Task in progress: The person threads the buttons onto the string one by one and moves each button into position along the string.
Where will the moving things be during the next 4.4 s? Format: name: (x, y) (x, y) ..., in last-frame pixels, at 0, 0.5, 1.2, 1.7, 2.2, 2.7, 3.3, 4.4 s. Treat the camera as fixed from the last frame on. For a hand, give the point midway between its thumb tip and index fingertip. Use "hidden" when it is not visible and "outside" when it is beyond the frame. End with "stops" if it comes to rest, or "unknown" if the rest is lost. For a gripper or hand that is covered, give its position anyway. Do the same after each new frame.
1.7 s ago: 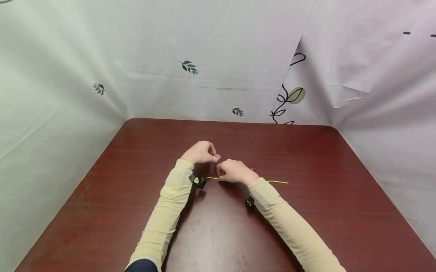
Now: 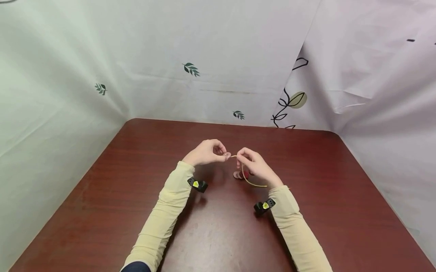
pale pink button: (228, 155) (233, 157) (235, 156) (234, 152) (237, 151) stops
left hand: (223, 157) (229, 160) (233, 159) (232, 152) stops

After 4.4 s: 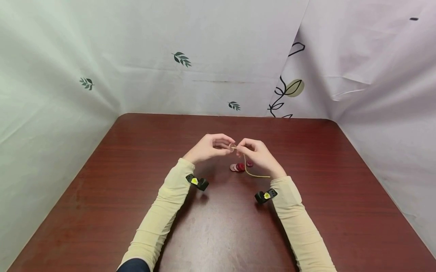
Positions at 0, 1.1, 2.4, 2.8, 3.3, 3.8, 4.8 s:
right hand: (235, 150) (235, 153) (233, 150) (232, 153) (233, 155) (230, 159) (234, 154)

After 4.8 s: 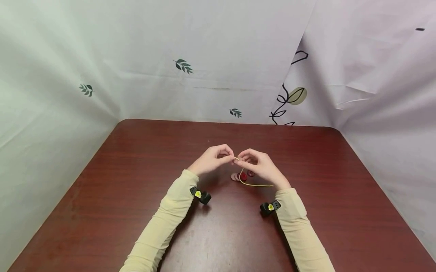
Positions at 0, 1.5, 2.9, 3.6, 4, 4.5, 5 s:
yellow string: (243, 182) (251, 172) (252, 169) (253, 169) (249, 179) (249, 181) (248, 183)
pale pink button: (237, 159) (253, 173) (268, 176) (276, 178) (270, 182) stops
left hand: (231, 159) (221, 164) (216, 159) (216, 160) (218, 162) (224, 163) (230, 160)
right hand: (235, 162) (251, 176) (268, 178) (276, 180) (278, 177) (252, 159) (229, 162)

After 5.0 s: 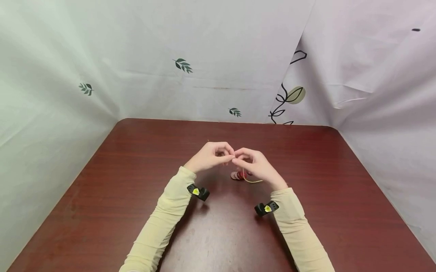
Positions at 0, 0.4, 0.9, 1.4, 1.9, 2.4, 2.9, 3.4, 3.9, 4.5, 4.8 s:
bright red button: (243, 175) (243, 175) (243, 175) (243, 175) (240, 177) (242, 169) (244, 157) (246, 158) (245, 153) stops
left hand: (231, 159) (234, 160) (240, 176) (243, 180) (241, 182) (241, 172) (245, 160) (247, 161) (244, 156) stops
right hand: (229, 161) (236, 162) (243, 164) (244, 167) (244, 169) (247, 168) (246, 163) stops

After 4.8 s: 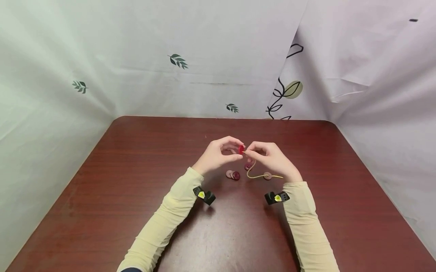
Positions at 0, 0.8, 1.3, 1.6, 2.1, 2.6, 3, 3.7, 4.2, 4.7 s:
yellow string: (250, 177) (250, 177) (249, 177) (249, 177) (248, 178) (249, 176) (250, 175) (249, 173) (250, 170) (256, 164)
bright red button: (242, 150) (242, 151) (245, 151) (244, 152) (244, 153) (243, 154) (245, 153) (248, 156) (251, 161) (259, 165)
left hand: (241, 152) (241, 155) (242, 155) (241, 154) (240, 153) (239, 153) (237, 151) (235, 149) (233, 147) (229, 143)
right hand: (243, 157) (242, 158) (243, 158) (243, 158) (243, 155) (242, 155) (245, 155) (247, 158) (252, 163) (259, 168)

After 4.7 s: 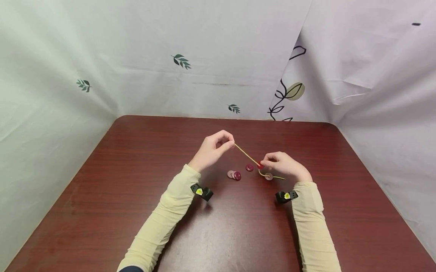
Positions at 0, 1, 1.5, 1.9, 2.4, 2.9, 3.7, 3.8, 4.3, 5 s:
yellow string: (258, 164) (254, 162) (253, 164) (251, 168) (250, 170) (247, 172) (255, 169) (256, 170) (257, 171) (258, 173)
bright red button: (261, 165) (268, 173) (266, 176) stops
left hand: (231, 144) (226, 140) (227, 140) (229, 142) (231, 144) (234, 146) (236, 147) (236, 145) (237, 153) (236, 179)
right hand: (260, 168) (271, 176) (272, 177) (270, 168) (253, 152) (239, 150) (244, 156) (244, 156) (247, 157) (248, 160)

